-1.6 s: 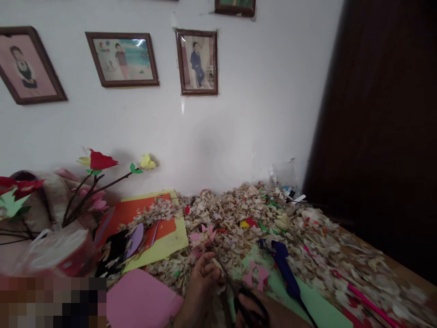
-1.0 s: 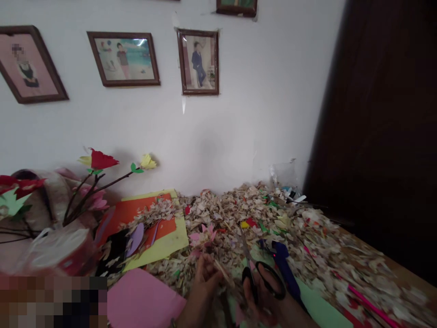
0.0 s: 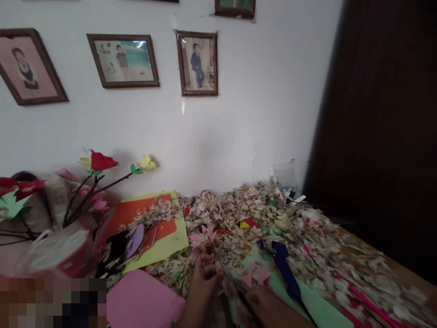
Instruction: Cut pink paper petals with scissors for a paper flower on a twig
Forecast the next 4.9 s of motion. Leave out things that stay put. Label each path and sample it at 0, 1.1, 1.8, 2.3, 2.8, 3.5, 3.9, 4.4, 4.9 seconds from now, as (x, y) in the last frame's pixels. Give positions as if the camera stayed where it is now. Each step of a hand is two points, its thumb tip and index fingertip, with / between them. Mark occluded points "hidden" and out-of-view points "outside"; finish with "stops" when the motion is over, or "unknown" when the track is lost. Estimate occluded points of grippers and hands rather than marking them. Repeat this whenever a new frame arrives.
black-handled scissors: (239, 293) (242, 300) (249, 298) (249, 277) (247, 287) (242, 289) stops
small pink paper petal: (216, 265) (207, 261) (208, 261) (209, 260) (216, 264) (215, 261) stops
left hand: (226, 271)/(211, 262) (213, 271)/(205, 266) unknown
right hand: (242, 301)/(247, 317) (245, 306)/(250, 319) (248, 305)/outside (248, 278)/(258, 306) (245, 291)/(261, 314) (241, 292)/(253, 315) (240, 291)/(250, 314) (245, 293)/(253, 311) (239, 298)/(254, 321)

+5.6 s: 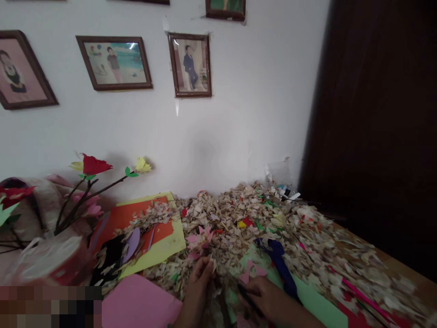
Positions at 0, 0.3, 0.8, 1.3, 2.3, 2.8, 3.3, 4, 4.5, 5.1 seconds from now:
black-handled scissors: (241, 290) (243, 291) (243, 292) (242, 292) (249, 293) (252, 293) (251, 298) (254, 302) (254, 300) (250, 309)
small pink paper petal: (212, 264) (211, 265) (210, 265) (210, 265) (216, 269) (217, 267) (221, 271) (225, 277) (223, 273) hidden
left hand: (215, 262)/(213, 268) (213, 263)/(208, 263) (218, 268)/(206, 269) (216, 268)/(205, 270) (219, 272)/(217, 264) (219, 272)/(216, 261) (224, 279)/(222, 264) (227, 290)/(228, 271) (224, 278)/(224, 267) unknown
right hand: (239, 295)/(253, 312) (242, 293)/(254, 322) (241, 296)/(258, 324) (243, 299)/(256, 317) unknown

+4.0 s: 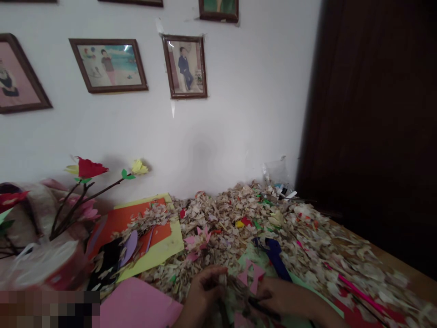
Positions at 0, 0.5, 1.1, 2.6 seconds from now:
twig with pink paper flower: (214, 281) (214, 281) (214, 281) (205, 222)
left hand: (225, 291)/(225, 272) (221, 279)/(222, 267) unknown
right hand: (255, 307)/outside (260, 310)/(269, 325) (252, 288)/(268, 304) (220, 261)/(215, 249)

